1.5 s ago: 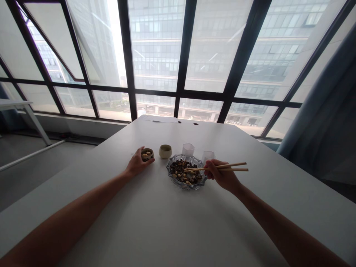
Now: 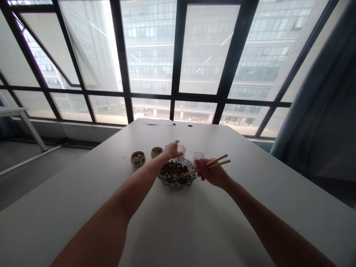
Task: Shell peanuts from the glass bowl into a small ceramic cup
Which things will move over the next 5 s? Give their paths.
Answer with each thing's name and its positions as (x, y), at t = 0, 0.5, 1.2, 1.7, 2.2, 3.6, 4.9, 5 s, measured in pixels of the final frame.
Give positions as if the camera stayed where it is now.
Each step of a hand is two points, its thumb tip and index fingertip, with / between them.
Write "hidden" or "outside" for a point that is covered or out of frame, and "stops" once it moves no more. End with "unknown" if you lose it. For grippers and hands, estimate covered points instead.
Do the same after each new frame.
pair of wooden chopsticks: (206, 167) (218, 153) (204, 152) (201, 155) (205, 151) (216, 146) (219, 145) (218, 144)
left hand: (182, 154)/(179, 141) (180, 153)/(182, 138) (182, 154)/(179, 141) (157, 150)/(155, 143) (146, 161)/(141, 149) (145, 161)/(139, 149) stops
right hand: (195, 160)/(196, 171) (215, 141)/(207, 150) (194, 145)/(197, 157) (190, 150)/(194, 159) (200, 141)/(200, 153) (210, 135)/(210, 147) (214, 132)/(212, 145) (214, 132)/(212, 144)

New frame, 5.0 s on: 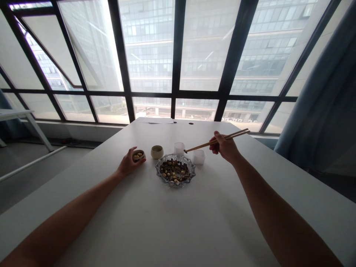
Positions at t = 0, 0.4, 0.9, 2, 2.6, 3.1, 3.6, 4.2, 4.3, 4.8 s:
pair of wooden chopsticks: (217, 141) (216, 141) (220, 139) (237, 135) (225, 140) (211, 147) (201, 152) (207, 144) (198, 145) (168, 142)
dark dried fruit piece: (185, 151) (183, 151) (187, 148) (208, 148) hidden hidden hidden hidden hidden hidden
pale peanut: hidden hidden hidden hidden hidden hidden hidden (175, 151) (166, 148) hidden
left hand: (145, 159)/(137, 148) (145, 159)/(138, 148) (145, 159)/(137, 148) (199, 159)/(207, 143) (203, 162)/(206, 143) (171, 147)/(171, 141) (145, 156)/(137, 146) (147, 160)/(138, 146) stops
right hand: (213, 129)/(211, 142) (212, 130)/(208, 142) (217, 127)/(213, 140) (225, 126)/(226, 139) (218, 133)/(219, 143) (203, 137)/(205, 150) (191, 146)/(196, 157) (203, 132)/(200, 144) (195, 132)/(192, 144) (162, 133)/(163, 143)

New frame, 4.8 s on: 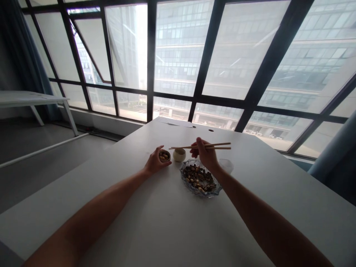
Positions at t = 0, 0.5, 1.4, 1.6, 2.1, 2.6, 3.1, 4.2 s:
pair of wooden chopsticks: (200, 147) (220, 161) (250, 152) (249, 155) (250, 155) (252, 155) (286, 149) (278, 149)
pale green ceramic cup: (179, 155) (179, 155) (181, 154) (182, 153) (184, 153) (190, 153) stops
dark dried fruit piece: hidden hidden (214, 165) (218, 169) (220, 169) (221, 168) (249, 161) hidden
left hand: (170, 162)/(164, 146) (170, 160)/(163, 147) (181, 155)/(181, 148) (186, 156)/(185, 143) (183, 158)/(188, 146) (190, 158)/(190, 146) (224, 171)/(226, 154) (213, 161)/(216, 150)
right hand: (197, 137)/(192, 147) (210, 155)/(208, 164) (241, 142)/(238, 155) (238, 145)/(237, 158) (239, 145)/(238, 159) (240, 143)/(240, 157) (266, 137)/(269, 153) (264, 138)/(259, 153)

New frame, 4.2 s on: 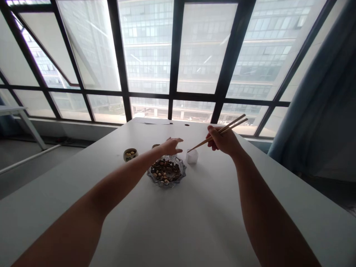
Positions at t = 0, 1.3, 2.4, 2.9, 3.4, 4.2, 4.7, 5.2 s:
pair of wooden chopsticks: (217, 133) (181, 150) (175, 145) (173, 156) (194, 150) (202, 147) (215, 143) (231, 144)
dark dried fruit piece: hidden hidden hidden hidden (166, 156) (171, 144) (183, 141) (199, 142)
left hand: (181, 153)/(184, 143) (139, 160)/(130, 148) (142, 163)/(136, 149) (142, 162)/(135, 149) (143, 154)/(137, 144) (156, 154)/(163, 141) (162, 150)/(162, 139) (191, 159)/(197, 143)
right hand: (205, 125)/(207, 140) (172, 142)/(176, 154) (166, 136)/(168, 148) (163, 150)/(167, 159) (189, 140)/(187, 151) (202, 136)/(196, 146) (215, 131)/(208, 142) (233, 132)/(229, 142)

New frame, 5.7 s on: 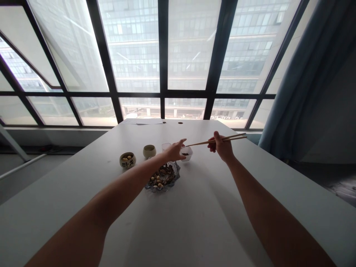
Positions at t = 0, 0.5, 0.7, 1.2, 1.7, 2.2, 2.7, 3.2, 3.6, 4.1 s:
pair of wooden chopsticks: (216, 141) (196, 146) (186, 152) (192, 148) (201, 141) (177, 160) (175, 162) (180, 158) (186, 151) (180, 158)
left hand: (185, 159)/(187, 139) (160, 146)/(161, 137) (138, 148)/(137, 142) (135, 162)/(126, 150) stops
right hand: (214, 129)/(210, 142) (188, 136)/(189, 149) (176, 144)/(180, 156) (186, 135)/(186, 148) (191, 134)/(194, 144) (165, 156)/(172, 165) (163, 155)/(171, 168) (168, 149)/(178, 163) (172, 147)/(176, 156) (167, 157)/(176, 165)

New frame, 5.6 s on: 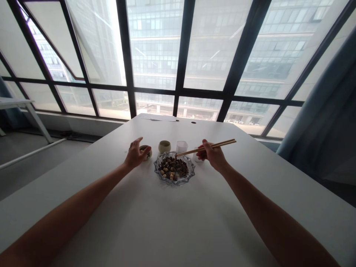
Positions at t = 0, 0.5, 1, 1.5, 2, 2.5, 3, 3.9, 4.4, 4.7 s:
pair of wooden chopsticks: (206, 148) (238, 140) (239, 140) (237, 140) (202, 155) (211, 147) (221, 144) (197, 161) (194, 164) (192, 162)
translucent plastic cup: (200, 155) (203, 153) (207, 149) (202, 155) (199, 152) stops
dark dried fruit piece: (176, 156) (208, 145) hidden hidden hidden hidden hidden hidden hidden hidden
left hand: (151, 148)/(144, 138) (200, 158)/(198, 142) (200, 155)/(207, 138) (201, 158)/(202, 142) (155, 144)/(154, 138) (149, 155)/(142, 144) stops
right hand: (202, 137)/(199, 148) (228, 132)/(225, 142) (228, 133)/(225, 143) (229, 131)/(224, 142) (194, 150)/(195, 158) (206, 137)/(205, 149) (210, 135)/(211, 146) (183, 158)/(189, 168) (178, 162)/(186, 171) (180, 156)/(185, 167)

